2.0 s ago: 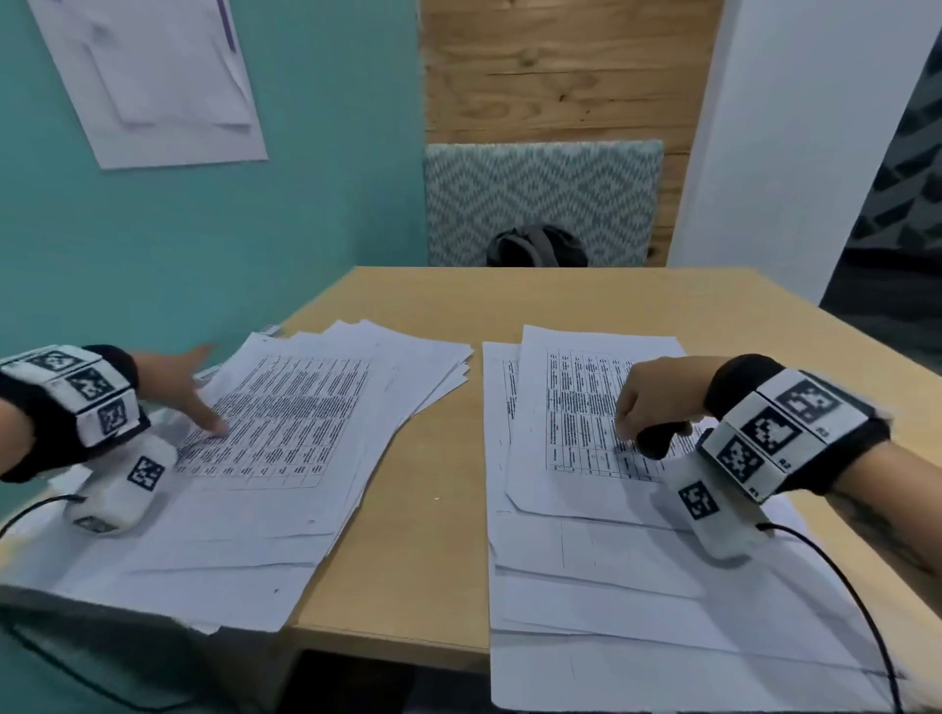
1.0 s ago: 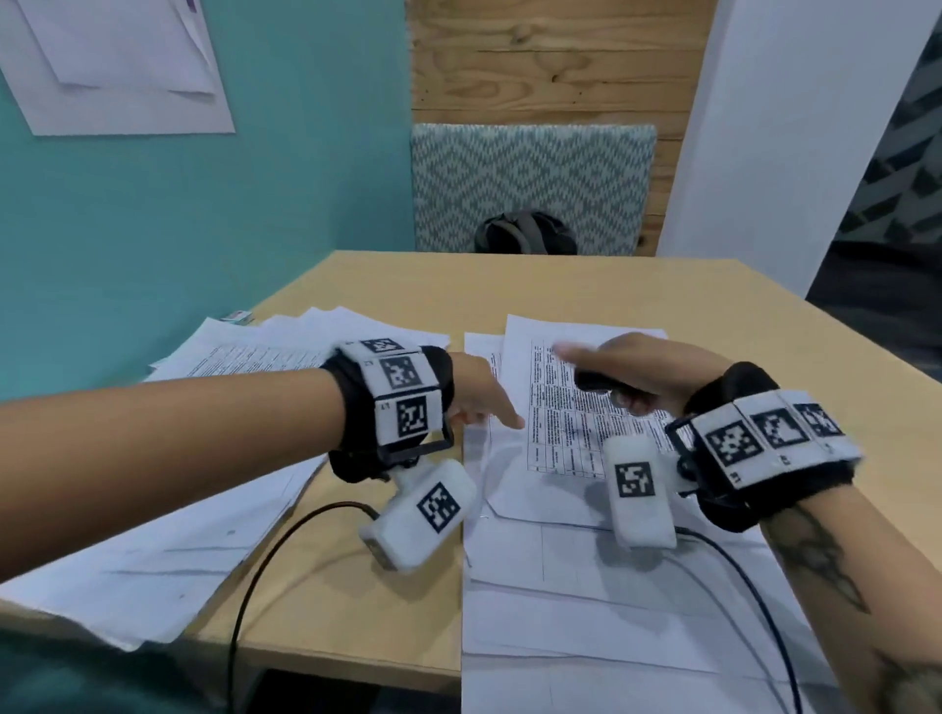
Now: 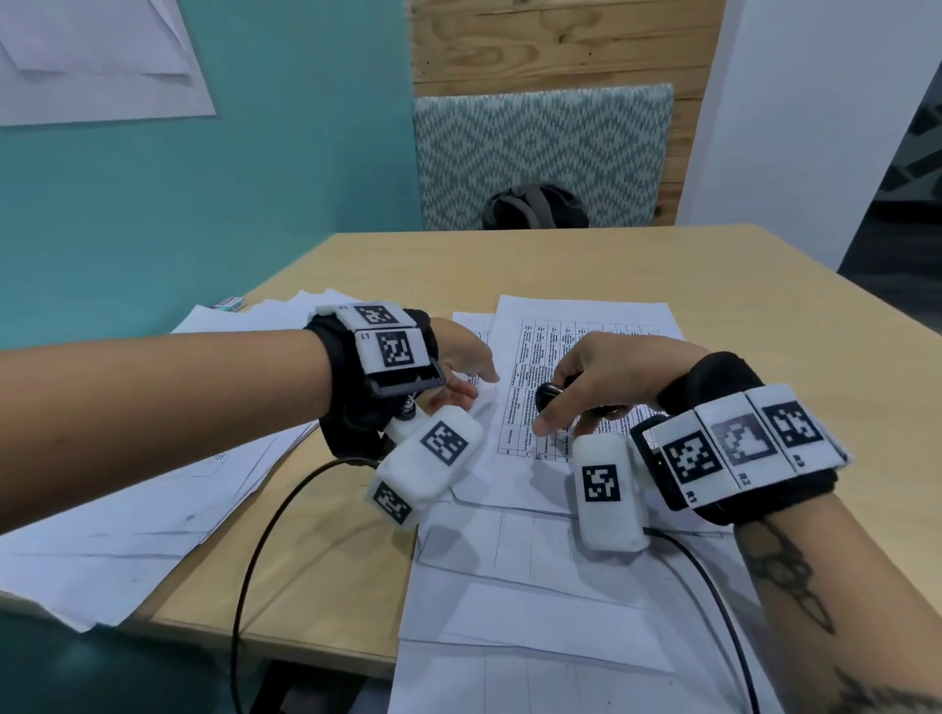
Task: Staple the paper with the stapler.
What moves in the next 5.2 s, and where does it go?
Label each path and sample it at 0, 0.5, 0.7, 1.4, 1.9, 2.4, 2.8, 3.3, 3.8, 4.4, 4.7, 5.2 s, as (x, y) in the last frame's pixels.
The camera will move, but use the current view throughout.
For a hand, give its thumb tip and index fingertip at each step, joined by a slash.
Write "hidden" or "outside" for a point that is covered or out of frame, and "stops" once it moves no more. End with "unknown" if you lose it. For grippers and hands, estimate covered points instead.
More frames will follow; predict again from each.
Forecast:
set of printed paper sheets: (542, 471) (543, 468) (542, 457) (492, 412) (492, 414) (494, 416) (494, 416) (495, 416) (488, 412) (488, 412) (491, 412) (517, 426)
black staple remover: (551, 396) (551, 398) (553, 392) (519, 359) (514, 370) (521, 372) (521, 373) (521, 368) (521, 369) (516, 373) (516, 371) (562, 353)
left hand: (491, 379)/(474, 376) (497, 377)/(488, 364) (497, 401)/(496, 378) (500, 390)/(491, 358) (494, 381)/(497, 354) (493, 379)/(500, 353) (493, 380)/(504, 358) (501, 377)/(506, 359) (504, 382)/(500, 374) (507, 389)/(500, 382) (506, 388)/(503, 381) (496, 394)/(514, 372)
right hand: (528, 432)/(557, 424) (527, 437)/(565, 425) (523, 426)/(557, 421) (469, 334)/(512, 381) (468, 345)/(514, 389) (473, 349)/(522, 374) (476, 358)/(523, 360) (482, 350)/(509, 362) (481, 351)/(507, 367) (481, 360)/(516, 364) (488, 355)/(522, 361) (518, 327)/(542, 360)

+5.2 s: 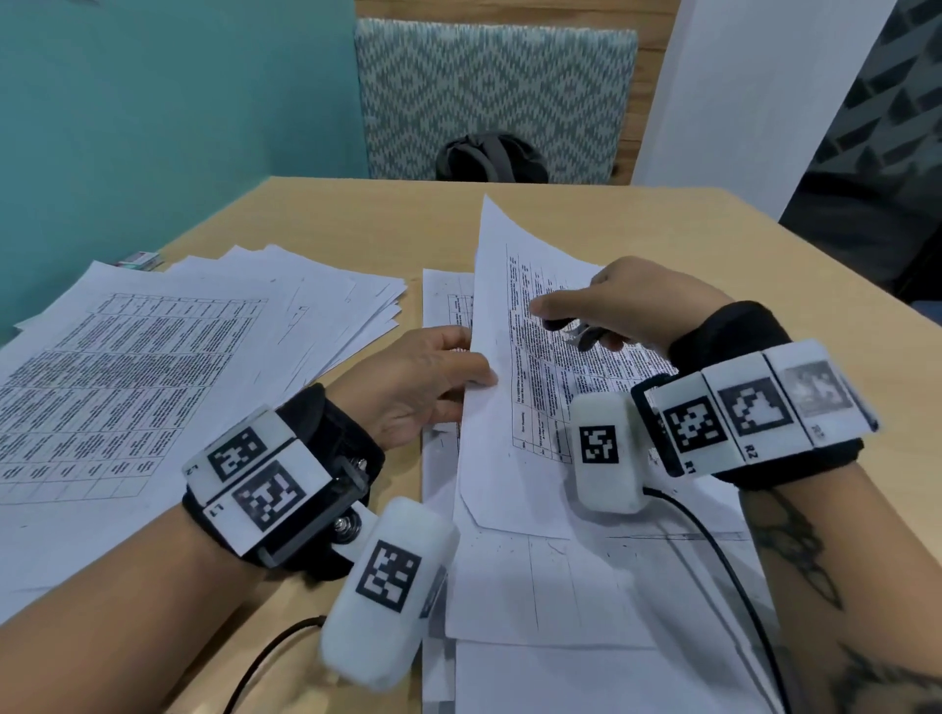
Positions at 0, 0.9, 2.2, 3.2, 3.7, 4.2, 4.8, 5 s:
set of printed paper sheets: (545, 427) (514, 419) (513, 421) (510, 421) (514, 420) (516, 426) (554, 438) (554, 383)
black staple remover: (577, 331) (514, 328) (513, 333) (520, 321) (521, 321) (538, 319) (602, 276) (681, 284)
left hand: (494, 378)/(511, 351) (496, 371)/(508, 339) (496, 363)/(506, 338) (498, 342)/(496, 342) (503, 338)/(490, 346) (481, 337)/(472, 342) (504, 340)/(495, 313) (532, 222)/(510, 191)
right hand: (525, 300)/(553, 339) (458, 301)/(513, 340) (461, 304)/(524, 329) (479, 297)/(501, 319) (476, 297)/(504, 323) (505, 297)/(541, 305) (555, 260)/(617, 275) (621, 257)/(688, 283)

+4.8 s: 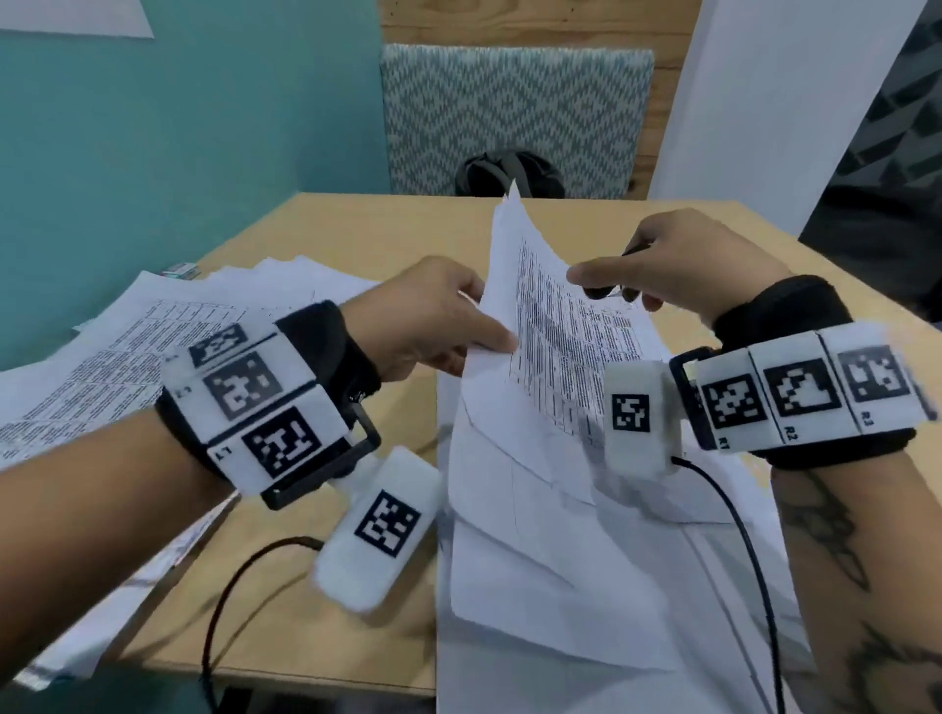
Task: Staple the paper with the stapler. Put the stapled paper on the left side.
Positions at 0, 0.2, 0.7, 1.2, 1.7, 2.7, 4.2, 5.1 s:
set of printed paper sheets: (559, 434) (556, 382) (343, 372) (155, 363) (164, 400) stops
set of printed paper sheets: (515, 677) (515, 677) (515, 677) (515, 677) (515, 677) (515, 677) (546, 448) (541, 443)
black staple remover: (606, 286) (680, 293) (737, 322) (571, 397) (542, 427) (569, 436) (547, 332) (531, 358)
left hand: (514, 344)/(506, 318) (540, 236)/(520, 208) unknown
right hand: (562, 270)/(621, 285) (623, 268)/(687, 292) (682, 283)/(725, 324) (531, 395)/(578, 400) (500, 438)/(551, 429) (526, 439)/(579, 442) (501, 296)/(529, 342) (486, 326)/(516, 374)

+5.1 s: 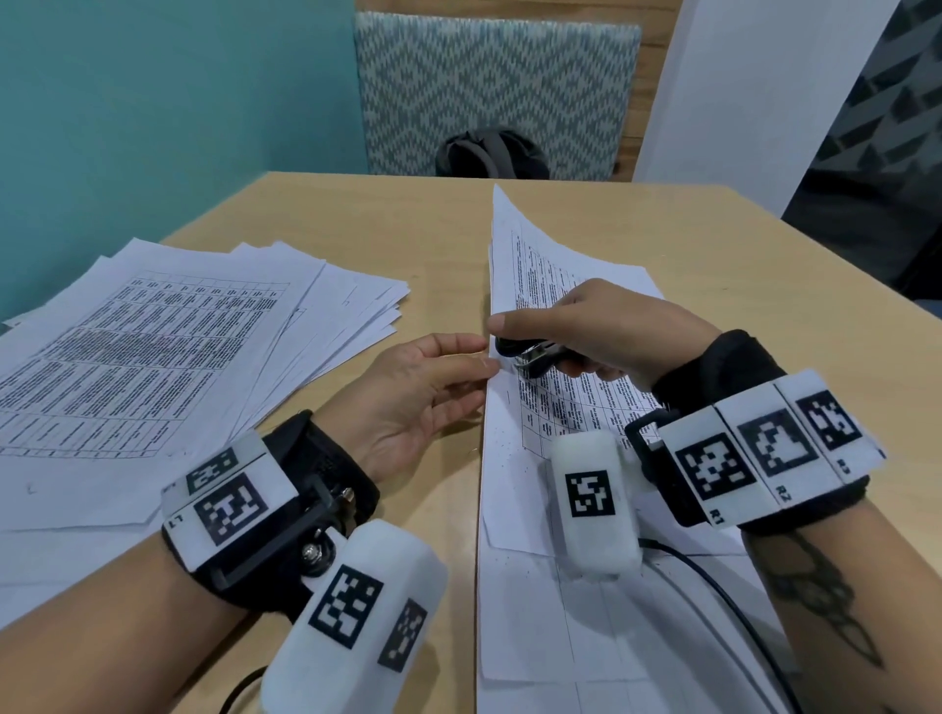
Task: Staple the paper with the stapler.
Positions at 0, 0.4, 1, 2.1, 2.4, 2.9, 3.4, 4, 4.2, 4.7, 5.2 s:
set of printed paper sheets: (539, 449) (541, 446) (538, 445) (535, 447) (540, 445) (539, 445) (528, 444) (556, 466) (562, 470) (546, 466) (542, 466)
black staple remover: (527, 355) (528, 350) (529, 357) (529, 357) (529, 356) (533, 349) (527, 359) (586, 343) (581, 348) (521, 372) (517, 382)
left hand: (497, 363)/(489, 340) (495, 358)/(496, 336) (496, 365)/(497, 348) (495, 367)/(494, 347) (504, 367)/(498, 344) (514, 363)/(510, 342) (513, 365)/(509, 357) (503, 369)/(493, 356) (500, 397)/(497, 369) (503, 410)/(510, 389) (488, 386)/(497, 367)
right hand: (475, 320)/(510, 373) (477, 317)/(515, 372) (478, 325)/(506, 370) (480, 332)/(507, 371) (490, 332)/(509, 362) (491, 322)/(508, 356) (495, 328)/(530, 352) (551, 312)/(572, 343) (536, 328)/(607, 342) (465, 332)/(489, 393) (462, 338)/(487, 400)

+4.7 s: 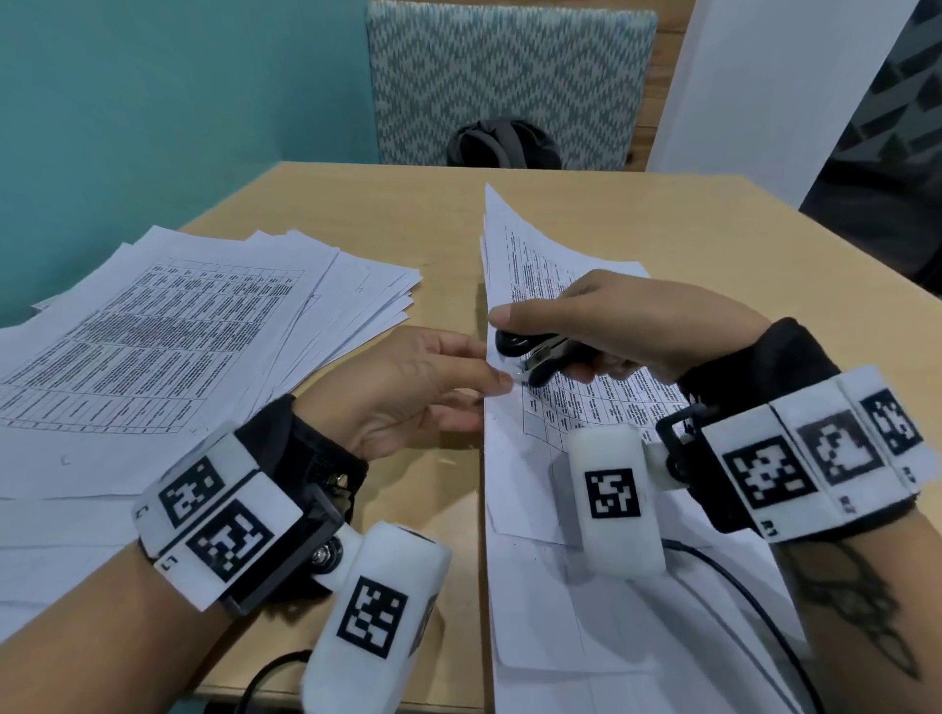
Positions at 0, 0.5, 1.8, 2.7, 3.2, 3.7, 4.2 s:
set of printed paper sheets: (556, 449) (553, 450) (558, 445) (556, 448) (537, 450) (558, 454) (638, 471)
black staple remover: (533, 355) (529, 365) (537, 367) (542, 357) (529, 373) (574, 340) (661, 323)
left hand: (515, 394)/(522, 372) (500, 370)/(509, 352) (511, 380)/(530, 344) (527, 390)/(525, 351) (518, 400)/(523, 367) (521, 378)/(503, 377) (523, 382)/(518, 385)
right hand: (479, 315)/(502, 375) (476, 321)/(499, 383) (477, 340)/(525, 382) (497, 336)/(517, 367) (495, 348)/(541, 363) (546, 310)/(573, 336) (630, 286)/(696, 333)

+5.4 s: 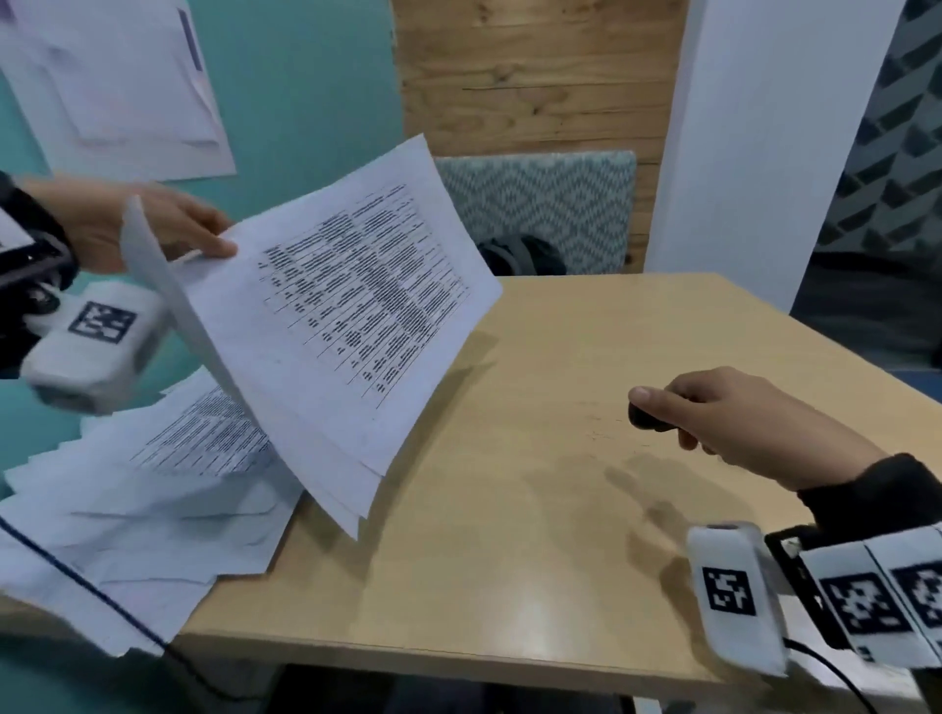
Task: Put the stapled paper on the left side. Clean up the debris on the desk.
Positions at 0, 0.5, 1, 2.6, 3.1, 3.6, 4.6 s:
set of printed paper sheets: (331, 331) (227, 427) stops
black staple remover: (649, 417) (547, 405) (485, 384) (470, 386) stops
left hand: (224, 255)/(243, 265) (165, 453)/(211, 386) (172, 645)/(255, 505) (810, 676)/(849, 642) unknown
right hand: (628, 382)/(649, 432) (526, 403)/(552, 420) (484, 387)/(502, 397) outside unknown

